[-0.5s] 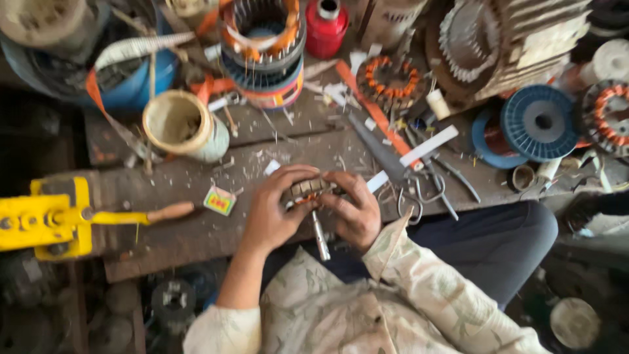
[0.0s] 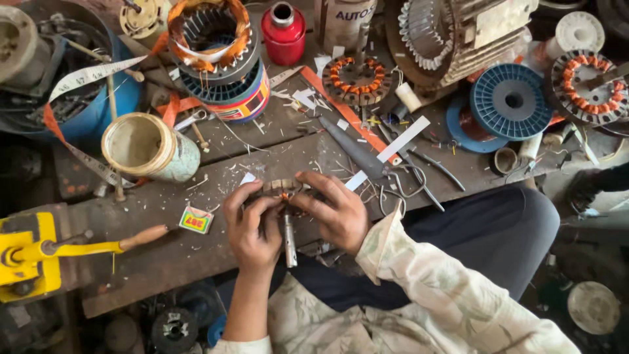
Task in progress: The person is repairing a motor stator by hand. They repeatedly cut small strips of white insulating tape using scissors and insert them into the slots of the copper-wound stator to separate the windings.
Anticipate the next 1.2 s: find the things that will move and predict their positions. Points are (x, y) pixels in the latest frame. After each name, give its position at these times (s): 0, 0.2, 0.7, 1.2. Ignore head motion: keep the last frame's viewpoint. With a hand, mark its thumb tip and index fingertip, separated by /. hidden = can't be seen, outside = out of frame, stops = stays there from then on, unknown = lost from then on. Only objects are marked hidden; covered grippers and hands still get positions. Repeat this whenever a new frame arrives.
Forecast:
small copper-wound stator with metal shaft: (283, 194) (286, 194) (290, 189) (285, 179)
left hand: (273, 205)/(271, 198) (273, 205)/(275, 197) (272, 182)/(268, 170) (267, 169)/(263, 151)
right hand: (311, 209)/(292, 193) (315, 208)/(297, 195) (341, 194)/(331, 171) (383, 158)/(379, 142)

